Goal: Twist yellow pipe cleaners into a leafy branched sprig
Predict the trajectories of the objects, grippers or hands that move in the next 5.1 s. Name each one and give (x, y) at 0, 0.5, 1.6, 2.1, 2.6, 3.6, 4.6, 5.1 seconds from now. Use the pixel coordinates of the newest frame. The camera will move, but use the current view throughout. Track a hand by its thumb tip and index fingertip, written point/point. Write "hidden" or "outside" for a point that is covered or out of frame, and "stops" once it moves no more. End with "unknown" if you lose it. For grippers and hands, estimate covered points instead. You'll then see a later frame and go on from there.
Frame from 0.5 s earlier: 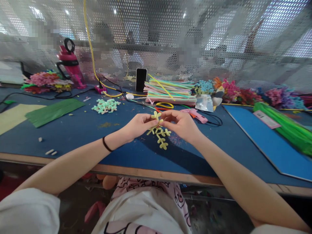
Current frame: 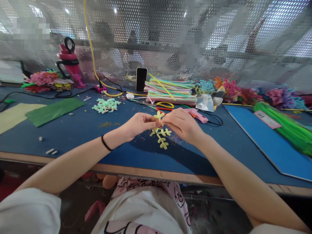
yellow pipe cleaner leafy sprig: (159, 118) (159, 119) (160, 122) (155, 117) (152, 117) (151, 115) (154, 111) (156, 113)
left hand: (163, 125)/(161, 126) (158, 123)/(156, 124) (156, 126)/(155, 127) (161, 121)/(159, 122) (157, 118)/(155, 121) (157, 116)/(154, 120) (159, 116)/(158, 117) (159, 117)/(158, 122)
right hand: (166, 124)/(161, 125) (161, 123)/(166, 127) (158, 125)/(167, 128) (162, 117)/(163, 122) (160, 125)/(156, 121) (161, 123)/(157, 126) (162, 119)/(159, 124) (154, 126)/(153, 132)

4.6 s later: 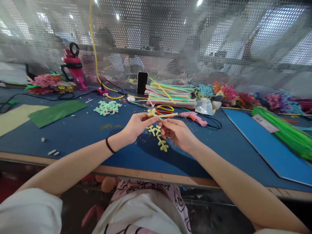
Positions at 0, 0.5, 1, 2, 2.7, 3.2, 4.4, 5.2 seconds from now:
yellow pipe cleaner leafy sprig: (154, 114) (156, 116) (157, 117) (163, 116) (160, 117) (159, 117) (165, 119) (162, 119)
left hand: (159, 118)/(159, 120) (159, 120)/(158, 125) (158, 122)/(155, 125) (165, 128)/(157, 123) (161, 121)/(159, 124) (159, 121)/(157, 123) (164, 126)/(161, 129) (163, 127)/(161, 125)
right hand: (162, 122)/(159, 127) (154, 128)/(153, 134) (164, 120)/(161, 124) (163, 121)/(163, 122) (159, 124)/(161, 119) (162, 126)/(161, 127) (166, 127)/(164, 126) (166, 127)/(163, 126)

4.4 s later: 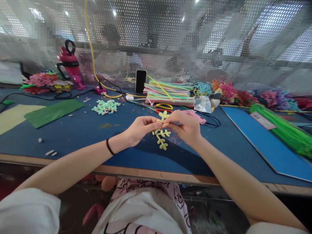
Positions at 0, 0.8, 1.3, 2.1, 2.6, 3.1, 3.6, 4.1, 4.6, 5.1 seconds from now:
yellow pipe cleaner leafy sprig: (164, 117) (161, 117) (162, 119) (160, 116) (162, 118) (156, 114) (153, 118) stops
left hand: (164, 124)/(160, 127) (162, 125)/(160, 124) (158, 124)/(160, 123) (161, 120)/(156, 128) (158, 122)/(157, 121) (159, 120)/(157, 122) (158, 120)/(155, 123) (160, 119)/(157, 123) (154, 112)/(157, 123) (161, 120)/(158, 121)
right hand: (165, 125)/(163, 124) (165, 125)/(162, 125) (162, 124)/(165, 127) (164, 122)/(160, 121) (160, 120)/(169, 127) (158, 121)/(159, 125) (161, 123)/(158, 122) (162, 122)/(159, 123) (163, 120)/(161, 121) (164, 121)/(162, 122)

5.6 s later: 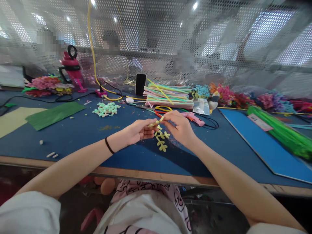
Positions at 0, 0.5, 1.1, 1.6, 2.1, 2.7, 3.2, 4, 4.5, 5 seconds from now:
left hand: (156, 119)/(157, 125) (158, 122)/(155, 122) (158, 123)/(154, 115) (153, 116)/(155, 122) (159, 122)/(154, 115) (158, 123)/(154, 117) (157, 121)/(156, 119) (155, 120)/(155, 121) (157, 123)/(157, 117) (158, 122)/(153, 114)

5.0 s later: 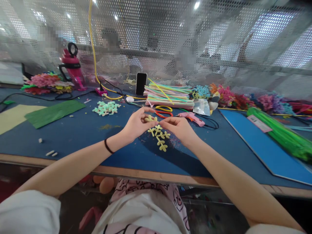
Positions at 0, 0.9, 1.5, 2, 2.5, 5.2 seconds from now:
yellow pipe cleaner leafy sprig: (152, 120) (156, 115) (145, 137) stops
left hand: (159, 122)/(154, 113) (154, 115)/(151, 117) (150, 137)/(148, 137) (148, 136)/(145, 137) (146, 121)/(146, 119) unknown
right hand: (160, 123)/(159, 125) (162, 120)/(161, 123) (159, 126)/(157, 130) (163, 121)/(162, 129) (159, 125)/(162, 130) (182, 96)/(181, 101)

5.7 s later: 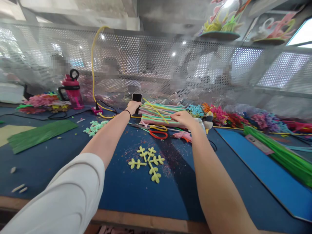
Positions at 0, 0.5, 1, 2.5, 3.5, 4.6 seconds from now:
long pale yellow pipe cleaner: hidden (151, 108) (139, 101) (154, 112) (153, 129) (156, 124)
right hand: (171, 116)/(170, 120) (155, 121)/(151, 114) (160, 106)/(157, 108) (172, 125)/(173, 123) (148, 151)/(147, 150) (145, 156)/(145, 154)

